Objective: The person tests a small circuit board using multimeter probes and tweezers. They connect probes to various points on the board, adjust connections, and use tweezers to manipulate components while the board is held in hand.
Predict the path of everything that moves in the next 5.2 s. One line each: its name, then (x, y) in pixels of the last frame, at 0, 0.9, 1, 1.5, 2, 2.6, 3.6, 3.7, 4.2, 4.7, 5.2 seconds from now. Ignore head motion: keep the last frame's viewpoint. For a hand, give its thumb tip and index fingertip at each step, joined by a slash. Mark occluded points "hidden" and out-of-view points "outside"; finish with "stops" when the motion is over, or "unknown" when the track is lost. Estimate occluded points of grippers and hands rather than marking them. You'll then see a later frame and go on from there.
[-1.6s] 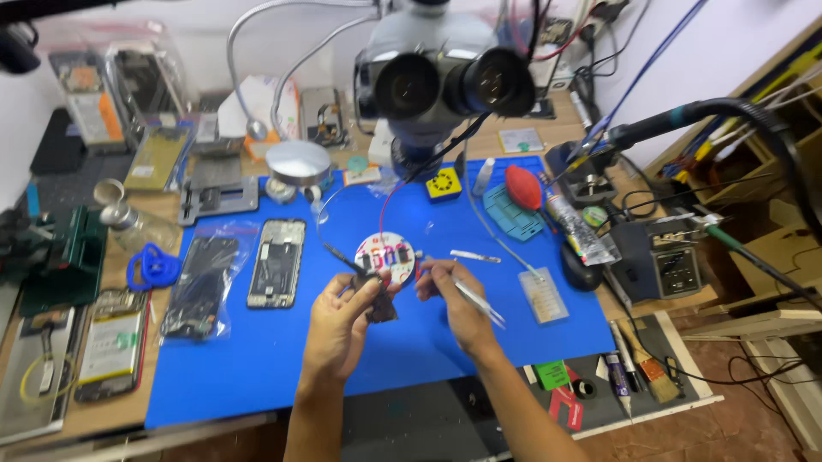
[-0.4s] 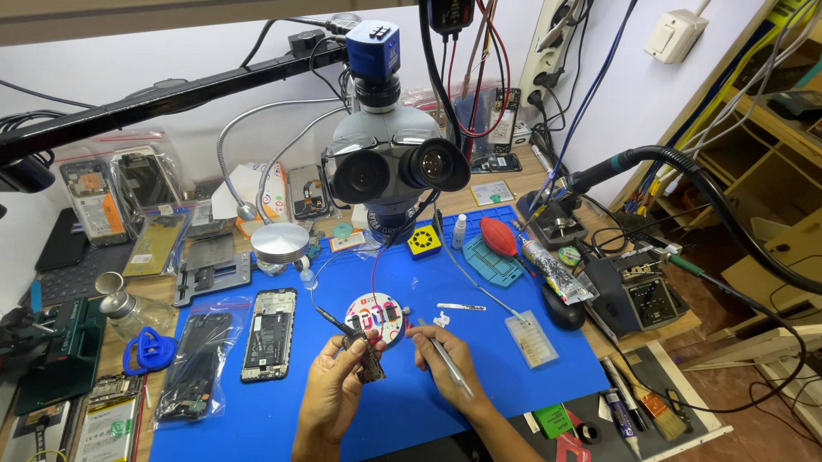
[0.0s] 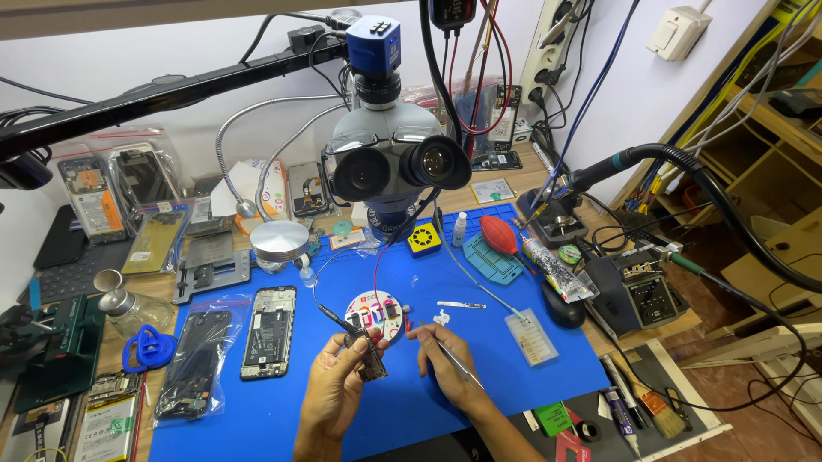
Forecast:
small phone circuit board: (371, 363) (373, 365) (373, 364) (374, 365) (375, 365) (375, 364) (368, 377) (367, 379) (365, 383) (369, 370) (373, 374)
long metal tweezers: (459, 364) (458, 366) (458, 366) (459, 366) (459, 366) (459, 366) (439, 359) (438, 364) (433, 373) (429, 350) (405, 358)
black test lead clip: (335, 318) (337, 318) (337, 318) (338, 319) (339, 319) (339, 319) (337, 333) (337, 334) (335, 336) (354, 335) (348, 339)
red test lead clip: (408, 325) (408, 325) (408, 325) (408, 325) (408, 325) (408, 325) (398, 327) (398, 328) (393, 332) hidden hidden
left hand: (364, 340)/(360, 340) (366, 341)/(361, 340) (367, 342)/(362, 340) (367, 341)/(362, 341) (367, 342)/(361, 341) (367, 341)/(361, 341) (361, 354)/(363, 348) (359, 356)/(363, 349) (360, 362)/(364, 352) (381, 357)/(369, 351) (379, 359)/(371, 360)
right hand: (420, 329)/(405, 339) (417, 332)/(404, 342) (417, 332)/(404, 342) (418, 332)/(404, 343) (417, 332)/(403, 344) (417, 332)/(403, 344) (383, 339)/(377, 348) (381, 345)/(376, 351) (379, 348)/(377, 366) (378, 333)/(373, 323) (359, 351)/(366, 348)

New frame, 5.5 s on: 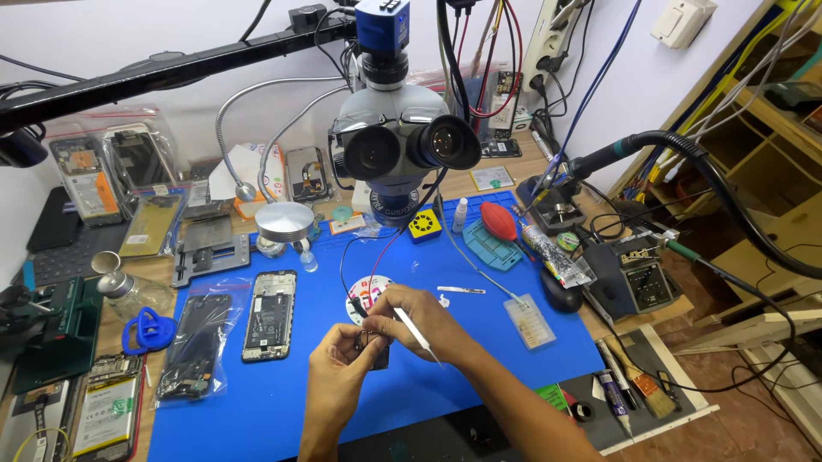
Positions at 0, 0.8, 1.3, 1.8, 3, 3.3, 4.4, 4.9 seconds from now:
long metal tweezers: (416, 334) (433, 336) (429, 342) (453, 324) (437, 301) stops
black test lead clip: (358, 307) (382, 295) (377, 301) (346, 306) (357, 308) stops
left hand: (381, 339)/(371, 340) (391, 338)/(380, 332) (388, 336)/(377, 329) (374, 326)/(363, 322) (384, 327)/(371, 322) (385, 326)/(372, 321) (379, 326)/(367, 323) (387, 325)/(374, 321)
right hand: (366, 322)/(375, 327) (380, 312)/(385, 317) (377, 315)/(380, 314) (412, 305)/(407, 298) (399, 310)/(396, 310) stops

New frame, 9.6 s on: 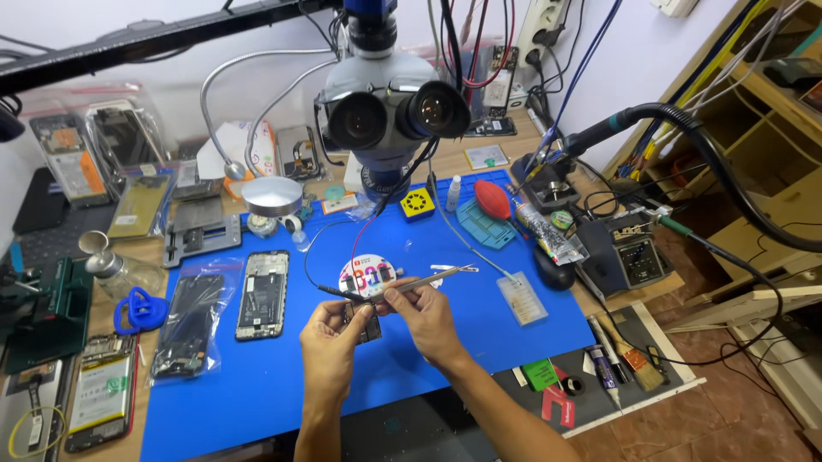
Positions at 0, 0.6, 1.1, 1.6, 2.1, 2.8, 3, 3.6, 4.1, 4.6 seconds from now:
small phone circuit board: (365, 323) (358, 329) (368, 332) (346, 348) (347, 343) (350, 356) (355, 346) (356, 330) (357, 330) (361, 319)
long metal tweezers: (429, 278) (460, 264) (388, 294) (421, 310) (440, 290) (455, 298) stops
black test lead clip: (340, 294) (335, 299) (345, 293) (386, 295) (389, 302) stops
red test lead clip: hidden (393, 294) (390, 290) (388, 286) (410, 286) stops
left hand: (367, 308)/(355, 304) (368, 311)/(353, 306) (384, 324)/(371, 316) (342, 336)/(340, 327) (336, 327)/(338, 314) (330, 323)/(346, 311) (334, 323)/(345, 313) (330, 333)/(349, 317) (335, 335)/(356, 321) (347, 340)/(355, 319)
right hand: (387, 292)/(383, 288) (424, 271)/(410, 270) (359, 295)/(360, 297) (392, 296)/(384, 301) (428, 305)/(427, 293) (369, 344)/(360, 334) (375, 335)/(370, 328) (374, 348)/(373, 307) (374, 341)/(368, 323) (382, 322)/(377, 337)

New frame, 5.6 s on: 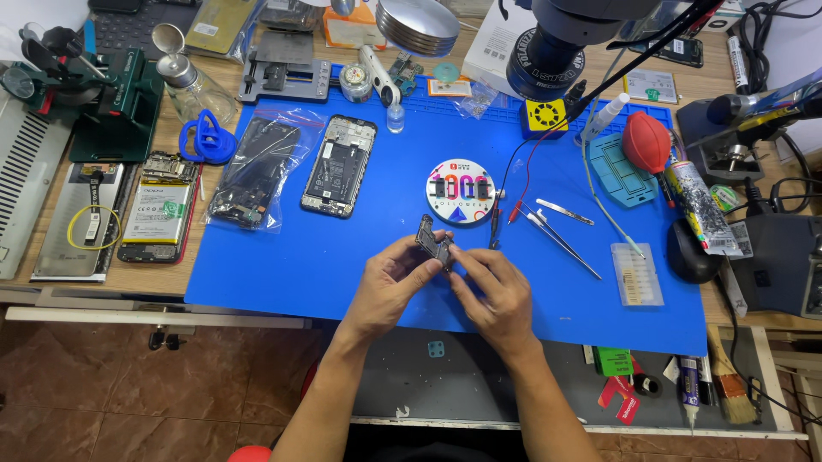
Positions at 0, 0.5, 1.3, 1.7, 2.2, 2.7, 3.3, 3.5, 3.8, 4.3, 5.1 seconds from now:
small phone circuit board: (433, 244) (437, 243) (436, 243) (425, 240) (432, 243) (431, 241) (425, 234) (414, 229) stops
thin flat metal blade: (565, 212) (565, 212) (565, 212) (565, 212) (565, 212) (565, 212) (565, 212) (565, 212) (562, 206) (449, 250) (442, 246)
left hand: (443, 263)/(445, 233) (447, 266)/(450, 232) (446, 269)/(429, 213) (433, 256)/(426, 214) (435, 255)/(422, 207) (439, 257)/(423, 207) (431, 249)/(411, 201) (420, 247)/(397, 196) (409, 239)/(393, 204) (408, 238)/(407, 209) (412, 233)/(410, 204)
right hand: (450, 270)/(451, 247) (443, 272)/(454, 235) (458, 261)/(456, 252) (463, 263)/(458, 253) (460, 263)/(451, 259) (451, 263)/(447, 259) (462, 258)/(453, 250) (559, 215)/(553, 205) (572, 208)/(578, 206) (456, 251)/(446, 248) (445, 250)/(437, 253)

